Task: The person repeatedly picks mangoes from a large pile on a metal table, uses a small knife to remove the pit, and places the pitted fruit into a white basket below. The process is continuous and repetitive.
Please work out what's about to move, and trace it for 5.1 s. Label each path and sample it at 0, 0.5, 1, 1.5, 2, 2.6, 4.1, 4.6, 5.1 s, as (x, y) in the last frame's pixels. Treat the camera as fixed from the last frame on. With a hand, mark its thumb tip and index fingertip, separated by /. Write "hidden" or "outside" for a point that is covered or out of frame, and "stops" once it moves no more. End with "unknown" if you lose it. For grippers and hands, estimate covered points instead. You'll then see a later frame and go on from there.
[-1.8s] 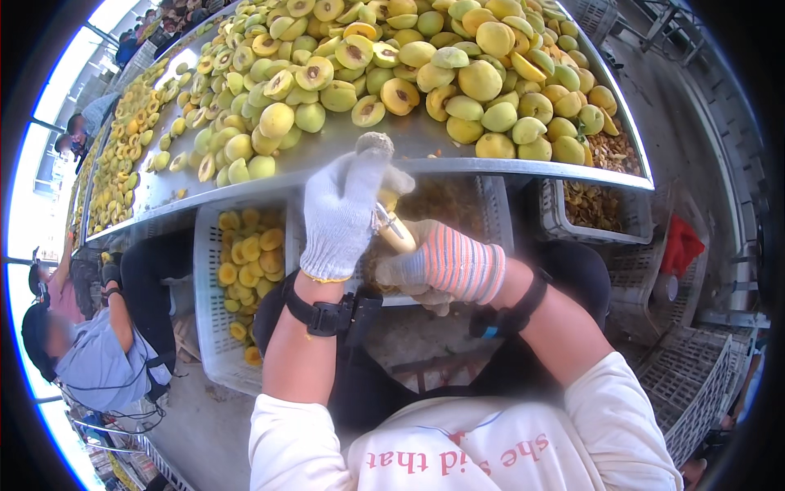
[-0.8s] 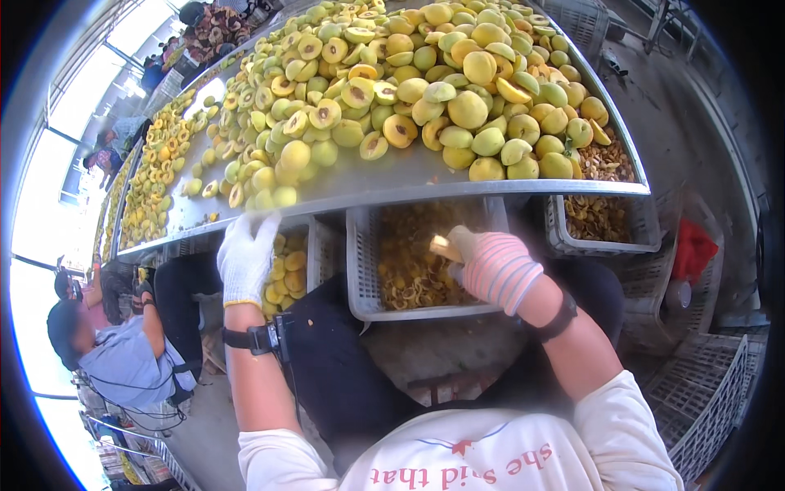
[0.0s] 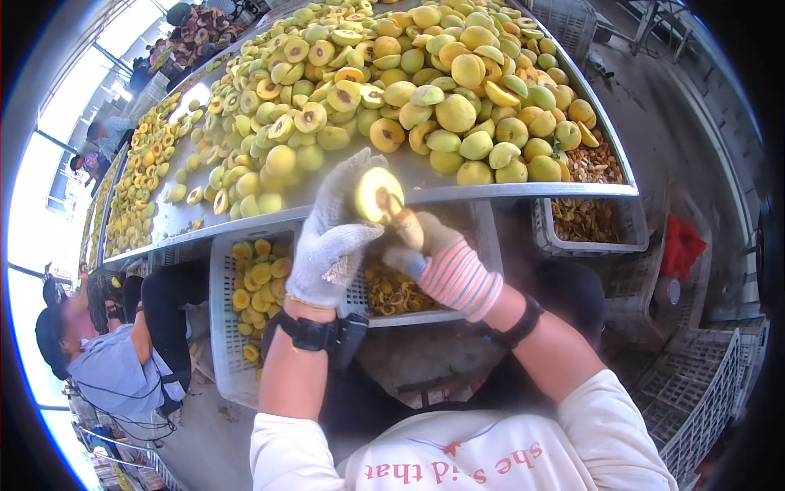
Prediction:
wooden-handled pitting knife: (405, 223) (385, 236) (379, 250) (412, 247) (430, 253) (426, 209) (383, 242) (376, 252) (381, 256)
green fruit half with pale flesh: (378, 195) (363, 216) (365, 225) (368, 225) hidden hidden hidden hidden hidden
orange-yellow fruit half: (388, 135) (388, 135) (388, 135) (388, 135) (388, 135) (378, 182) (361, 221) (374, 227) (380, 230)
left hand: (375, 224)/(377, 162) (331, 189)/(361, 181) (348, 188)/(381, 195) (341, 186)/(379, 186) (366, 133)/(346, 131) (373, 184)/(368, 157) (325, 196)/(349, 193) (360, 196)/(371, 194) (374, 195)/(387, 195)
right hand: (385, 261)/(392, 231) (379, 260)/(387, 231) (369, 287)/(370, 282) (406, 297)/(416, 293) (437, 275)/(449, 257) (403, 239)/(416, 224) (385, 267)/(382, 246) (363, 291)/(372, 286) (366, 296)/(380, 297)

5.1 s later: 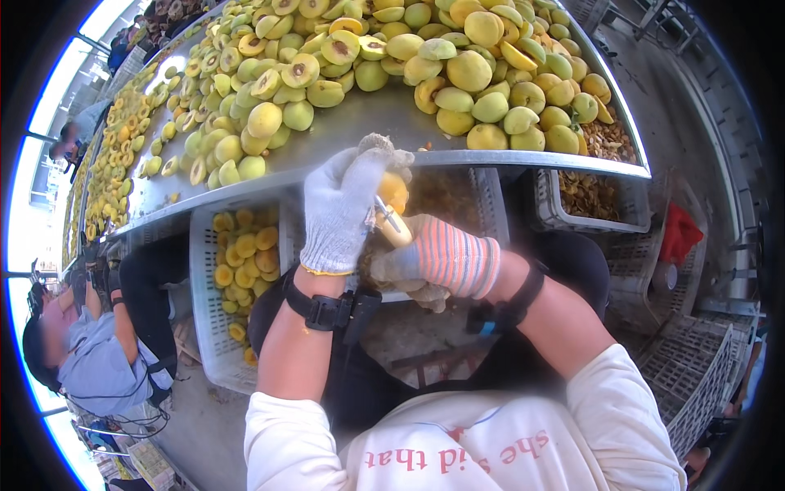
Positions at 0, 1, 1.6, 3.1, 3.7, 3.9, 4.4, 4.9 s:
wooden-handled pitting knife: (390, 225) (401, 225) (407, 235) (434, 183) (404, 170) (385, 184) (397, 210) (420, 222)
orange-yellow fruit half: (390, 194) (406, 202) (410, 208) hidden hidden hidden hidden hidden
golden fruit half: (428, 95) (428, 95) (428, 95) (386, 145) (333, 175) (313, 181) (359, 203) (387, 219)
left hand: (385, 152)/(397, 154) (410, 155)/(423, 175) (398, 153)/(426, 182) (381, 138)/(386, 118) (300, 128)/(339, 125) (269, 145)/(330, 135) (325, 136)/(378, 161) (391, 165)/(403, 187)
right hand: (374, 273)/(388, 272) (389, 277)/(400, 277) (400, 284)/(403, 280) (420, 217)/(433, 196) (393, 202)/(389, 175) (372, 216)/(373, 182) (410, 235)/(411, 202) (433, 240)/(437, 221)

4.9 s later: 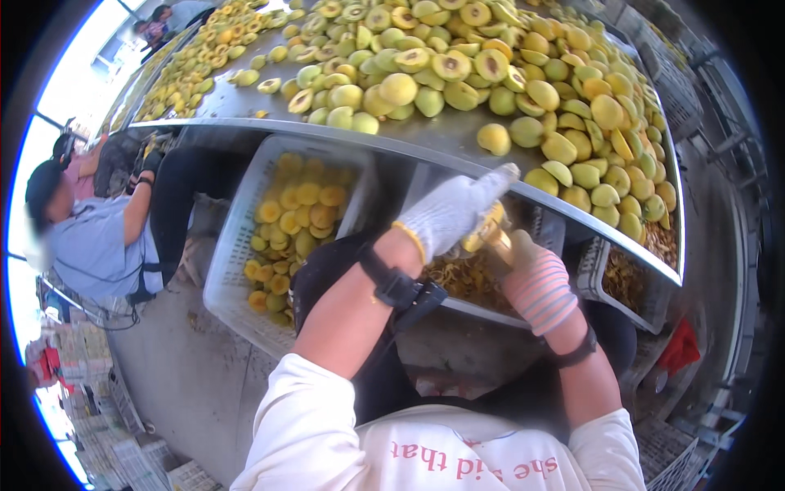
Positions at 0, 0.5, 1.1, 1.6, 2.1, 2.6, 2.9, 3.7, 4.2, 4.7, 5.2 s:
wooden-handled pitting knife: (498, 243) (516, 230) (484, 233) (477, 233) (480, 240) (488, 258) (529, 252) (555, 235) (537, 236) (500, 217) (488, 219)
golden fruit half: (486, 227) (490, 216) (496, 201) (498, 199) (495, 221) (507, 237) (501, 201) hidden hidden hidden hidden
round yellow fruit half: (493, 139) (493, 139) (493, 139) (493, 139) (493, 139) (493, 139) (493, 139) (490, 151) (487, 162) (504, 193) (500, 195)
left hand: (508, 184)/(501, 206) (530, 169)/(519, 174) (514, 172)/(510, 182) (496, 165)/(497, 183) (520, 188)/(512, 201) (522, 180)/(525, 215) (477, 136)/(515, 171) (507, 163)/(490, 128) (464, 110)/(508, 139) (488, 140)/(511, 167) (486, 148)/(503, 170)
right hand: (503, 263)/(512, 248) (489, 249)/(490, 242) (461, 254)/(463, 242) (447, 257)/(454, 247) (455, 268)/(472, 279) (467, 292)/(476, 295) (511, 291)/(511, 290) (533, 259)/(534, 255) (509, 261)/(516, 251) (481, 241)/(494, 231) (474, 244)/(484, 231)

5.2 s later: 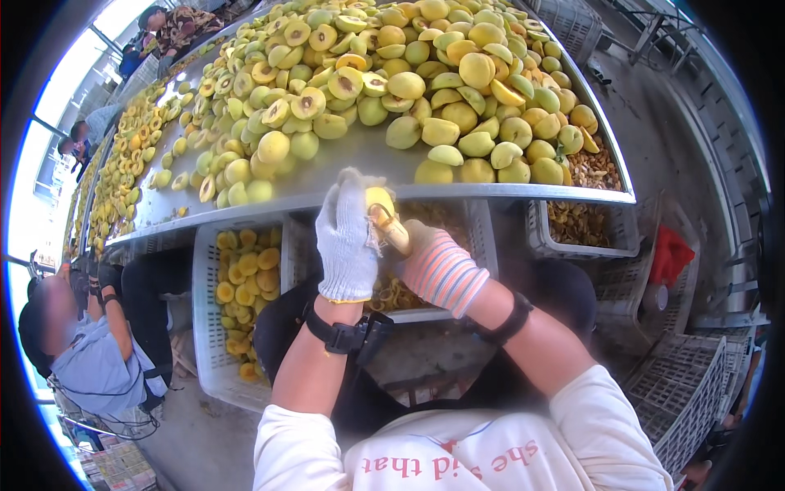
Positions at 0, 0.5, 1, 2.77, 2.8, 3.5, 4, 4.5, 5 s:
wooden-handled pitting knife: (392, 231) (397, 229) (393, 226) (438, 266) (443, 270) (444, 217) (385, 223) (369, 252) (376, 260)
pale green fruit half: (445, 155) (445, 155) (445, 155) (445, 155) (445, 155) (377, 171) (353, 216) (346, 230) (370, 233)
left hand: (343, 176)/(378, 184) (342, 178)/(382, 181) (331, 177)/(376, 177) (246, 207)/(248, 206) (253, 203)/(241, 197) (367, 149)/(377, 145) (324, 179)/(360, 176) (327, 182)/(357, 200) (346, 187)/(375, 190)
right hand: (387, 260)/(395, 243) (399, 260)/(404, 248) (385, 255)/(393, 240) (462, 284)/(460, 277) (465, 285)/(464, 279) (431, 248)/(448, 228) (378, 252)/(395, 232) (368, 277)/(371, 259) (377, 304)/(386, 304)

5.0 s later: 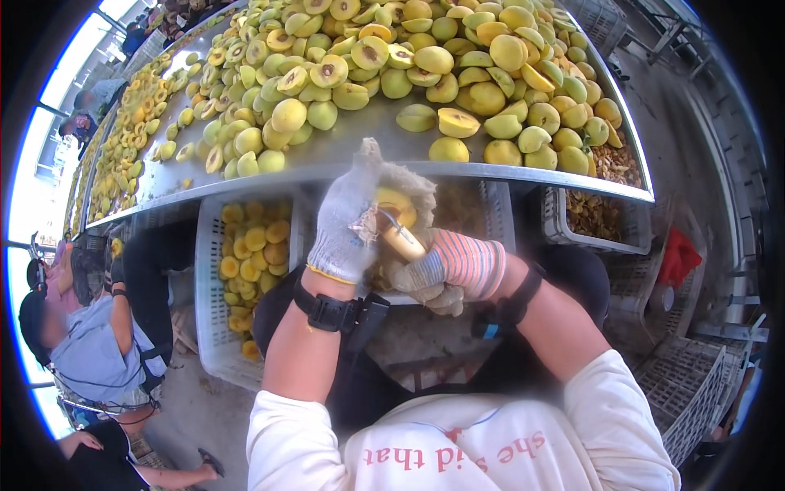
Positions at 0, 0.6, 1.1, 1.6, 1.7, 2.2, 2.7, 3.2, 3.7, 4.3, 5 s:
wooden-handled pitting knife: (400, 238) (457, 243) (483, 222) (421, 198) (412, 202) (405, 221) (417, 222) (404, 235) (464, 212) (491, 204) (400, 211)
yellow fruit half: (448, 151) (448, 151) (396, 139) (392, 179) (395, 183) (390, 192) (418, 189) (406, 206) (347, 212) hidden hidden
green fruit half: (416, 118) (416, 118) (416, 118) (416, 118) (416, 118) (416, 118) (416, 118) (416, 118) (416, 118) (407, 119) (381, 191)
left hand: (370, 158)/(400, 164) (388, 133)/(346, 123) (408, 121)/(386, 104) (353, 132)/(405, 138) (357, 136)/(406, 143) (370, 153)/(391, 153) (414, 137)/(420, 160) (359, 132)/(423, 161) (325, 147)/(350, 171) (405, 131)/(395, 109) (382, 173)/(394, 158)
right hand: (400, 285)/(408, 285) (480, 257)/(482, 252) (490, 246)/(498, 231) (412, 231)/(431, 211) (410, 231)/(428, 211) (393, 255)/(396, 233) (391, 255)/(395, 241) (396, 280)/(408, 281) (453, 256)/(460, 239) (471, 236)/(480, 219) (385, 243)/(392, 220)

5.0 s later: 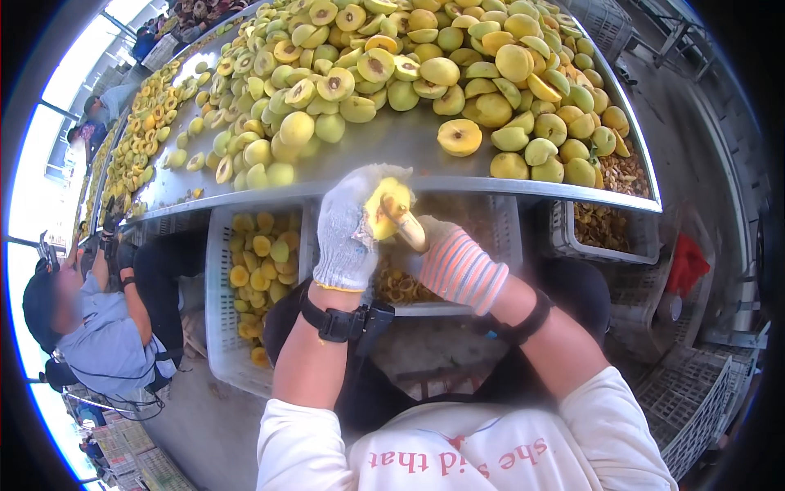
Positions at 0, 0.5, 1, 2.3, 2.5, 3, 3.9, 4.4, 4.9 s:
wooden-handled pitting knife: (407, 226) (406, 240) (413, 249) (466, 203) (426, 212) (404, 231) (413, 258) (412, 264) (451, 237)
green fruit half: (388, 207) (400, 210) (409, 217) hidden hidden hidden hidden hidden hidden
large orange-yellow fruit half: (459, 136) (459, 136) (459, 136) (439, 178) (401, 195) (389, 209) (419, 239) (421, 242) (383, 211)
left hand: (390, 189)/(401, 174) (385, 163)/(409, 183) (371, 151)/(421, 176) (432, 195)/(430, 136) (368, 164)/(404, 149) (378, 191)/(382, 167) (437, 204)/(433, 199) (430, 208)/(431, 206) (339, 162)/(393, 170)
right hand: (393, 257)/(400, 234) (385, 282)/(393, 271) (408, 300)/(419, 298) (438, 229)/(428, 218) (399, 242)/(412, 198) (399, 257)/(402, 239) (394, 297)/(408, 300) (394, 314)/(402, 312) (439, 287)/(446, 284)

